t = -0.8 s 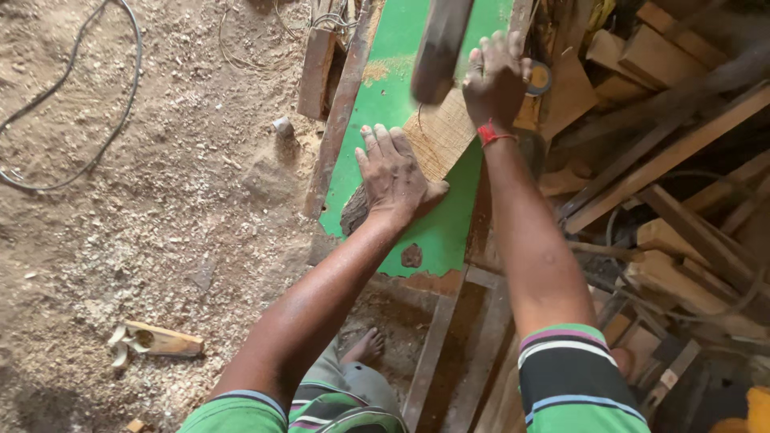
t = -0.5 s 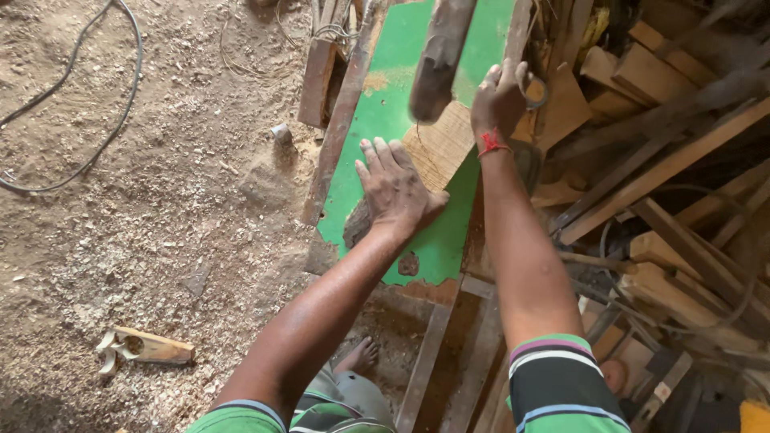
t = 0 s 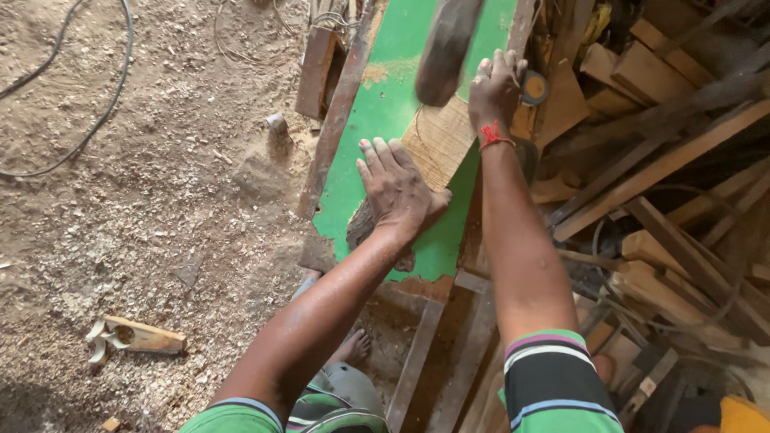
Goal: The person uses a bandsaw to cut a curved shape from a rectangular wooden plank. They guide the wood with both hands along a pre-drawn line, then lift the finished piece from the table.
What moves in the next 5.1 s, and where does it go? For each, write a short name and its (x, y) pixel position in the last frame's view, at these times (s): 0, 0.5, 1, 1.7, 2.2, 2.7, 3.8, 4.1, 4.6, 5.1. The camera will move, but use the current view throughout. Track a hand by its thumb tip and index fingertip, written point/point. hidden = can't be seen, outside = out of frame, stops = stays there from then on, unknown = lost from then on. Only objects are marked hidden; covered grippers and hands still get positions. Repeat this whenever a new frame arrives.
wooden plank with curved cut end: (419, 162) (419, 169) (419, 176) (419, 178) (429, 215) (436, 232) (414, 220) (414, 220) (427, 225) (438, 220)
left hand: (441, 190)/(388, 140) (447, 196)/(389, 146) (441, 212)/(386, 153) (446, 215)/(378, 169) (319, 127)/(310, 126) (341, 49)/(316, 40) (280, 333)/(303, 344) (319, 298)/(296, 276) (355, 244)/(348, 204) (377, 250)/(357, 209)
right hand: (485, 55)/(500, 43) (481, 57)/(492, 45) (503, 52)/(518, 44) (470, 158)/(477, 149) (393, 279)/(446, 240) (412, 293)/(449, 259) (468, 352)/(488, 322) (463, 319)/(493, 290) (440, 287)/(459, 237) (465, 287)/(473, 238)

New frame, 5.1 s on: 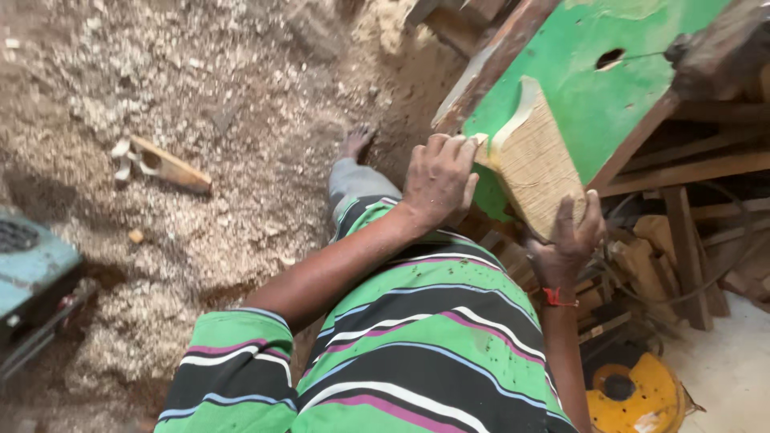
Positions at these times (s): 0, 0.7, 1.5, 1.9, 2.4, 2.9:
wooden plank with curved cut end: (538, 166) (512, 162) stops
left hand: (476, 179)/(477, 133) (565, 87)/(585, 6) (534, 86)/(570, 29) (518, 50)/outside (522, 56)/outside (532, 67)/(559, 32)
right hand: (525, 230)/(564, 194) (496, 204)/(546, 180) (490, 202)/(540, 175) stops

